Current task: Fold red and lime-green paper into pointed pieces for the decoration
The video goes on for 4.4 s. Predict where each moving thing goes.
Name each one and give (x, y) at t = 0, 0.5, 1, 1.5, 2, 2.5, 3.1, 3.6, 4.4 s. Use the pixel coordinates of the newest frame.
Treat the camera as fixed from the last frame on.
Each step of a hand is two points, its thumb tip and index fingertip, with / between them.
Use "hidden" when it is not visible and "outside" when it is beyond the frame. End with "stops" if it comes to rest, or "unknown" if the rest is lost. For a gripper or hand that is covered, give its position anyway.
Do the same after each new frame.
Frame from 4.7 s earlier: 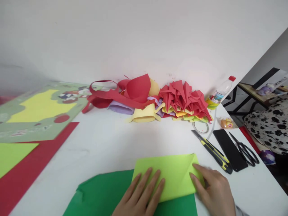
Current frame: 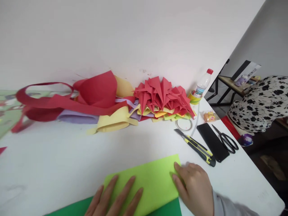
right hand: (176, 174)/(173, 165) (174, 175)/(172, 165) (166, 184)/(174, 165) (159, 196)/(174, 165) (163, 198)/(174, 168) (178, 190)/(177, 165) (183, 193)/(177, 164) (186, 188)/(177, 165) (151, 211)/(150, 209)

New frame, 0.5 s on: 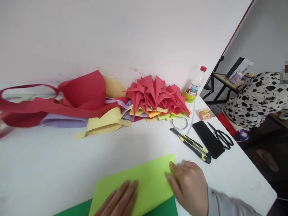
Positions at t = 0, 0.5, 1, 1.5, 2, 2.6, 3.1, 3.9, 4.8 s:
lime-green paper sheet: (137, 186) (140, 188) (141, 188) (143, 188) (140, 187) (142, 190) (141, 191) (137, 188) (147, 173)
right hand: (170, 175)/(168, 164) (161, 185)/(170, 165) (155, 197)/(170, 164) (159, 199)/(170, 168) (174, 189)/(173, 164) (180, 191)/(172, 163) (182, 187)/(173, 164) (145, 213)/(144, 212) (158, 190)/(154, 190)

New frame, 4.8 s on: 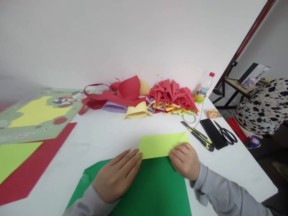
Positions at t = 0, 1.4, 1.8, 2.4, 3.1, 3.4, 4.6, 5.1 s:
lime-green paper sheet: (164, 146) (154, 139) (154, 140) (147, 146) (154, 150) (155, 150) (152, 153) (156, 151)
right hand: (171, 156)/(168, 156) (186, 143)/(181, 143) (184, 142)/(185, 147) (176, 152)/(173, 150) (165, 165)/(161, 164) (165, 165)/(162, 165) (163, 167)/(162, 170) (166, 164)/(163, 166)

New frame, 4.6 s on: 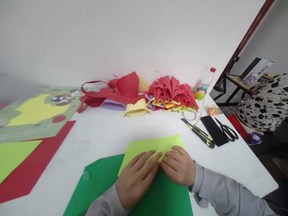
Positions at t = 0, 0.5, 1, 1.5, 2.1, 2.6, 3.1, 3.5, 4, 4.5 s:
lime-green paper sheet: (152, 150) (156, 148) (162, 143) (163, 141) (156, 148) (152, 149) (143, 144) (141, 142) (141, 141) (144, 140)
left hand: (153, 170)/(161, 165) (152, 165)/(156, 166) (143, 157)/(146, 158) (133, 151)/(135, 150) (150, 168)/(158, 163) (150, 169)/(159, 165) (138, 160)/(147, 158) (134, 158)/(142, 155) (132, 155)/(139, 153) (130, 155)/(140, 152)
right hand: (163, 164)/(162, 167) (166, 161)/(163, 163) (170, 154)/(167, 156) (173, 152)/(169, 153) (165, 161)/(162, 162) (164, 162)/(162, 163) (172, 151)/(169, 152) (174, 148)/(171, 149) (173, 147)/(173, 152) (178, 148)/(172, 148)

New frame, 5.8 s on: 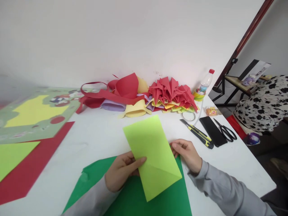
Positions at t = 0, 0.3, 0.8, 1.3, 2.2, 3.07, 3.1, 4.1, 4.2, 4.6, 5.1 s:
lime-green paper sheet: (152, 156) (154, 158) (162, 165) (166, 180) (162, 161) (157, 170) (157, 170) (157, 174) stops
left hand: (147, 158)/(150, 153) (150, 160)/(152, 156) (154, 163)/(158, 163) (148, 168)/(154, 160) (155, 165)/(159, 163) (152, 156)/(155, 159) (151, 156)/(155, 160) (147, 156)/(147, 167) stops
right hand: (172, 146)/(170, 146) (166, 154)/(170, 155) (168, 155)/(169, 157) (170, 156)/(167, 155) (172, 155)/(166, 149) (165, 158)/(170, 164) stops

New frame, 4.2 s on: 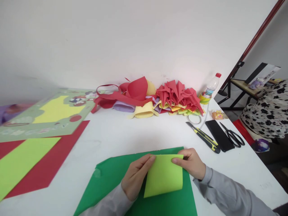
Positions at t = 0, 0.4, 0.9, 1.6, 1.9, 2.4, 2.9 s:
lime-green paper sheet: (164, 175) (164, 175) (164, 173) (164, 175) (165, 176) (168, 192) (170, 198)
left hand: (156, 156)/(154, 168) (156, 156)/(154, 168) (155, 156)/(154, 167) (155, 157)/(157, 165) (155, 158)/(157, 164) (161, 168)/(160, 182) (168, 172)/(160, 190)
right hand: (171, 161)/(177, 167) (172, 161)/(176, 168) (172, 161)/(177, 167) (172, 158)/(173, 167) (173, 158)/(174, 168) (171, 169)/(170, 173) (163, 178)/(173, 181)

